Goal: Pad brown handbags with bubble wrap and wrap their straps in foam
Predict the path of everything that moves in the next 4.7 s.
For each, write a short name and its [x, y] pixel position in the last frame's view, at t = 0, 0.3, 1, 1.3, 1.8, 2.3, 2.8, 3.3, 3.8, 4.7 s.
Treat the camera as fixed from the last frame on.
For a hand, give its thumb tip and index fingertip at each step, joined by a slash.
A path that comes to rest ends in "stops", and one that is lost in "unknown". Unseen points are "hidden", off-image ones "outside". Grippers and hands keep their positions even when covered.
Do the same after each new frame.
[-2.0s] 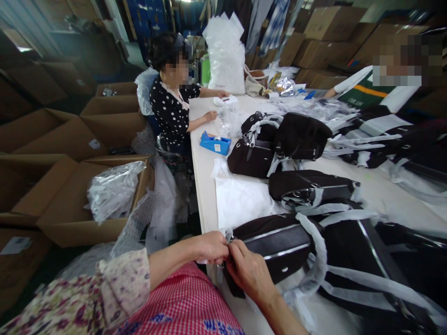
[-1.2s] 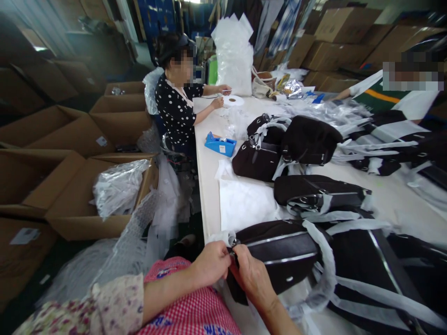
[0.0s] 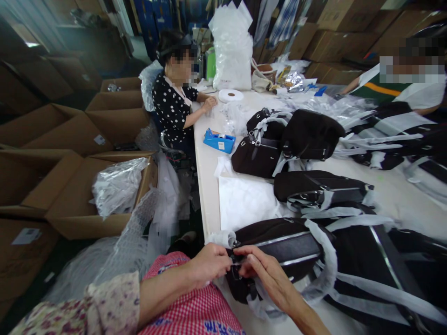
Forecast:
dark brown handbag with foam-wrapped straps: [277, 254] [277, 254] [278, 258] [278, 259] [277, 259] [275, 256] [275, 258] [274, 264] [275, 263] [271, 262]
left hand: [231, 266]/[229, 267] [232, 270]/[227, 269] [231, 273]/[227, 272] [231, 273]/[227, 272] [228, 271]/[227, 270] [226, 268]/[224, 265] [230, 267]/[227, 267] [228, 269]/[227, 275] [224, 261]/[226, 268] [231, 258]/[218, 259]
right hand: [248, 253]/[236, 253] [245, 273]/[245, 255] [254, 265]/[242, 261] [250, 274]/[239, 254] [249, 272]/[246, 280] [241, 300]/[237, 311] [228, 298]/[230, 314] unknown

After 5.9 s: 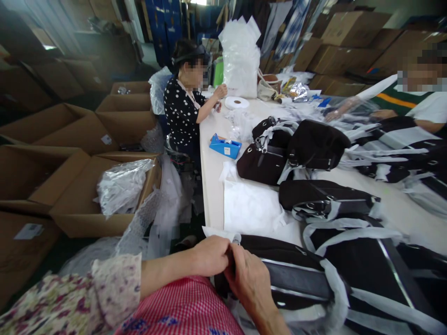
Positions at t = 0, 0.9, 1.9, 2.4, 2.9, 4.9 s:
dark brown handbag with foam-wrapped straps: [281, 276] [282, 278] [282, 283] [281, 282] [281, 288] [282, 294]
right hand: [228, 262]/[228, 245] [233, 269]/[232, 260] [240, 252]/[231, 253] [236, 258]/[230, 264] [231, 287]/[223, 276] [225, 271]/[221, 260]

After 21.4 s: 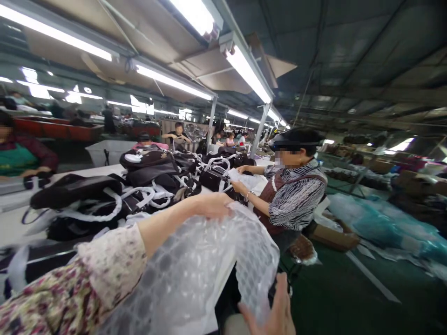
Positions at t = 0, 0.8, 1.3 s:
clear bubble wrap sheet: [196, 270] [186, 294] [198, 300]
left hand: [221, 214]/[226, 220] [221, 284]/[227, 250] [220, 264]/[209, 260]
right hand: [254, 299]/[268, 278] [241, 265]/[245, 277] [251, 283]/[258, 291]

